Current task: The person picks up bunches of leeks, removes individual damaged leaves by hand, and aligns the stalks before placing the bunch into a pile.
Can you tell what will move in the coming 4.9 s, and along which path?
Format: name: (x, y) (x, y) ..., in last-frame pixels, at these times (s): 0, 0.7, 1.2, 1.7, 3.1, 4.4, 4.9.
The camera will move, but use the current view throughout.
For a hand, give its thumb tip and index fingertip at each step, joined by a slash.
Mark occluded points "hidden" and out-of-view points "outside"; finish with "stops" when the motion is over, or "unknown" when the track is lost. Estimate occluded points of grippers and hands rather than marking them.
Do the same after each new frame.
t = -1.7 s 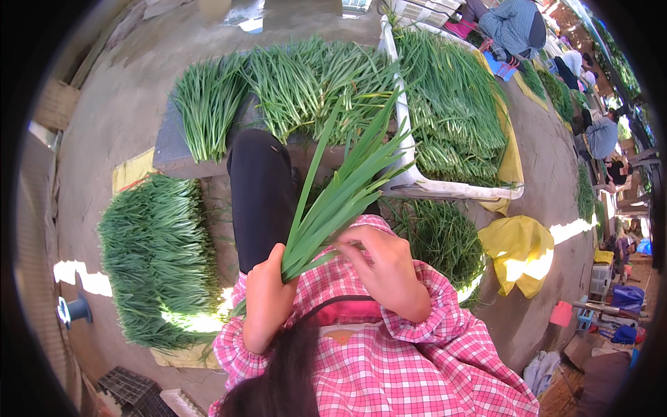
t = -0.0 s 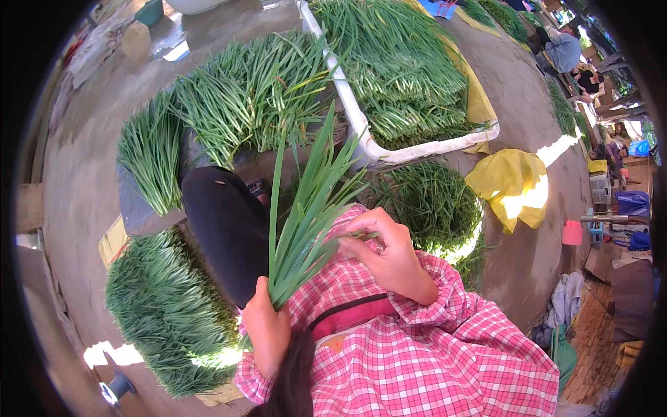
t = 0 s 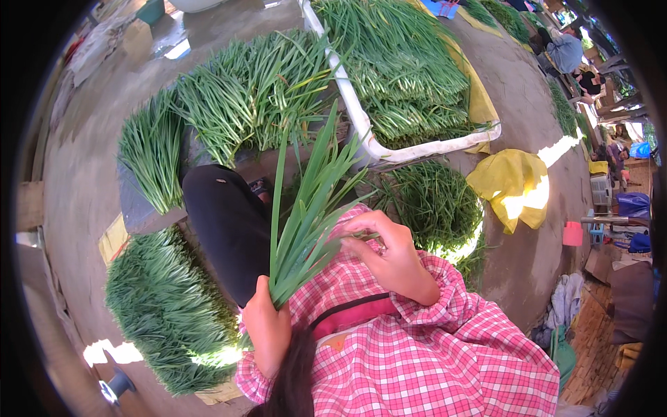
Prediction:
bunch of green leeks: (301, 240) (328, 248) (337, 250) (328, 245) (325, 246) (335, 238) (327, 243)
left hand: (280, 297)/(272, 289) (297, 300)/(290, 287) (307, 300)/(298, 286) (294, 296)/(288, 282) (298, 288)/(293, 277) (297, 280)/(297, 268) (290, 287)/(288, 273)
right hand: (347, 240)/(347, 228) (364, 256)/(357, 249) (380, 257)/(369, 253) (420, 219)/(420, 210) (374, 244)/(367, 233) (374, 210)/(375, 202) (369, 223)/(358, 213)

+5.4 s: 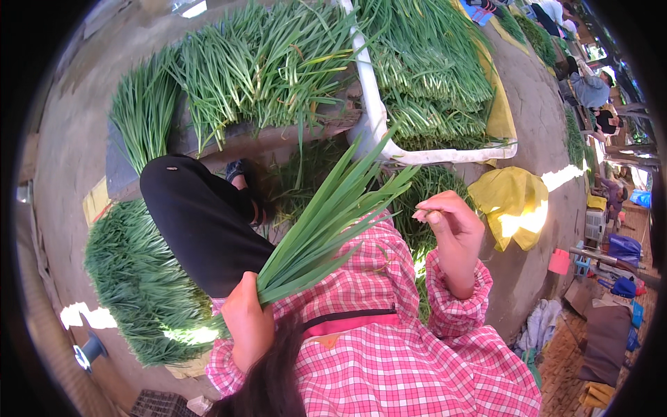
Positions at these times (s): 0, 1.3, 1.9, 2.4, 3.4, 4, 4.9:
bunch of green leeks: (310, 242) (316, 258) (308, 255) (306, 250) (322, 257) (314, 263) (284, 239)
left hand: (262, 295)/(258, 286) (271, 323)/(274, 290) (270, 315)/(270, 296) (269, 308)/(264, 292) (268, 309)/(265, 297) (266, 310)/(262, 294) (253, 305)/(249, 283)
right hand: (424, 216)/(421, 204) (354, 273)/(367, 245) (353, 269)/(365, 259) (344, 270)/(360, 260) (397, 240)/(401, 212) (365, 270)/(352, 255) (418, 201)/(412, 180)

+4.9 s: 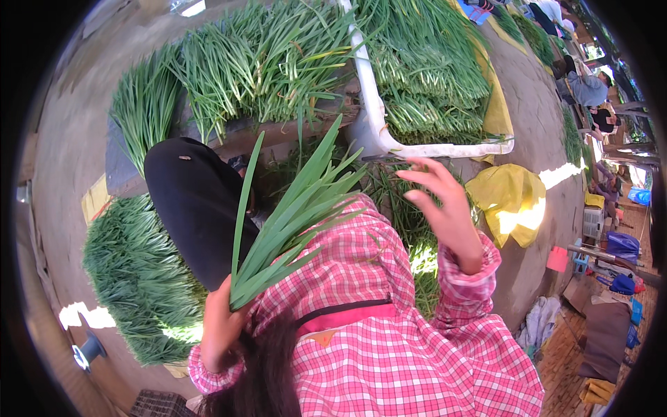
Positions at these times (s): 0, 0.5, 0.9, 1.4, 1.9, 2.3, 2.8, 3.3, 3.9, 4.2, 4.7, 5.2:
bunch of green leeks: (283, 231) (256, 230) (245, 224) (295, 240) (306, 242) (292, 243) (296, 242) (298, 239) (305, 242) (301, 241) (296, 231) (299, 228)
left hand: (252, 297)/(248, 276) (246, 313)/(243, 304) (247, 312)/(247, 304) (273, 315)/(272, 297) (278, 312)/(276, 289) (273, 314)/(272, 291) (276, 316)/(276, 293) (276, 316)/(275, 291) (282, 314)/(280, 288) (282, 310)/(280, 286) (279, 302)/(274, 291) (278, 297)/(275, 287)
right hand: (415, 191)/(408, 171) (365, 216)/(356, 199) (466, 197)/(449, 165) (319, 299)/(309, 274) (345, 284)/(339, 275) (344, 259)/(353, 231) (335, 255)/(344, 229) (337, 258)/(343, 239) (330, 250)/(341, 235) (341, 260)/(345, 253) (343, 287)/(345, 280) (334, 295)/(343, 295)

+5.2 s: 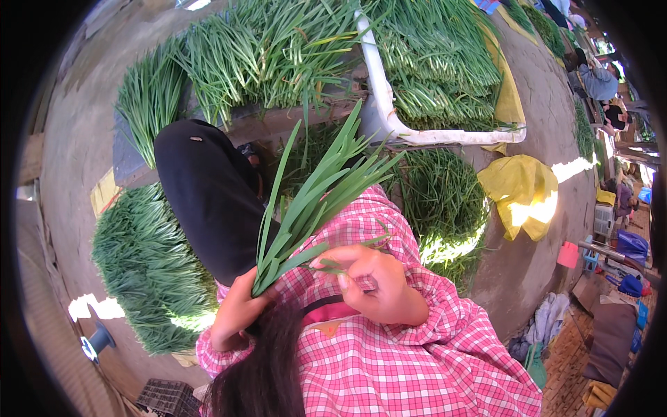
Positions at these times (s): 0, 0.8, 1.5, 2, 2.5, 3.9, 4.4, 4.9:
bunch of green leeks: (305, 214) (316, 228) (288, 215) (192, 232) (219, 254) (61, 286) (55, 147) (85, 77)
left hand: (282, 284)/(280, 273) (283, 296)/(282, 278) (266, 293)/(267, 274) (197, 315)/(210, 311) (225, 333)/(237, 323) (52, 272)/(58, 275) (69, 121)/(76, 129) (105, 60)/(107, 73)
right hand: (339, 282)/(347, 282) (364, 290)/(351, 270) (362, 268)/(351, 263) (303, 227)/(305, 189) (317, 248)/(318, 238) (370, 189)/(362, 165) (379, 197)/(376, 189) (380, 194)/(378, 187)

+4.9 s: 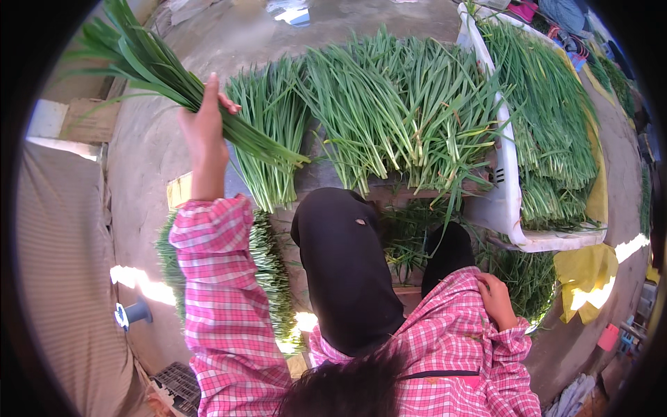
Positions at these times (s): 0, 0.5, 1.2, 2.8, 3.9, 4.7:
bunch of green leeks: (188, 92) (235, 124) hidden hidden hidden hidden
left hand: (218, 77)/(221, 95) (248, 111)/(245, 117) (284, 103)/(259, 98) (369, 171)/(364, 172) (405, 165)/(397, 159) (395, 173)/(389, 159)
right hand: (481, 284)/(480, 276) (482, 287)/(481, 281) (487, 277)/(486, 266) (390, 157)/(406, 105) (408, 152)/(424, 144) (396, 144)/(408, 139)

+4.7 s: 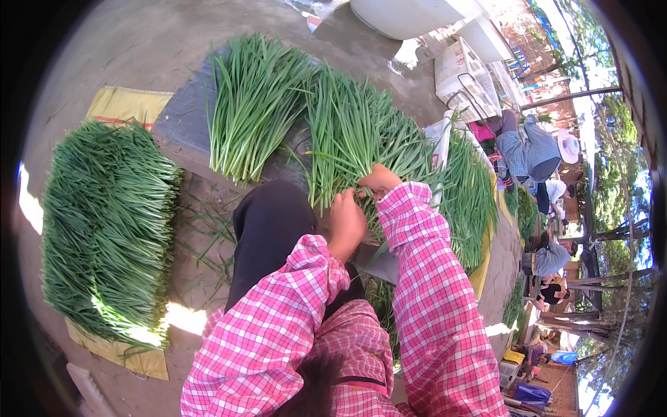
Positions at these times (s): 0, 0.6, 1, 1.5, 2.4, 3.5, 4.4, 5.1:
bunch of green leeks: (353, 130) (400, 130) (487, 170) (538, 266) (508, 289) (506, 306) (502, 305) (505, 315)
left hand: (353, 203)/(351, 189) (353, 209)/(353, 197) (346, 209)/(346, 201) (361, 228)/(368, 217) (404, 297)/(412, 285) (410, 303)/(406, 265) (422, 312)/(418, 267) (433, 348)/(425, 271)
right hand: (358, 181)/(367, 183) (440, 167)/(444, 173) (508, 229)/(493, 223) (485, 326)/(469, 309) (439, 347)/(418, 332) (437, 360)/(402, 347) (424, 358)/(398, 356) (418, 356)/(395, 353)

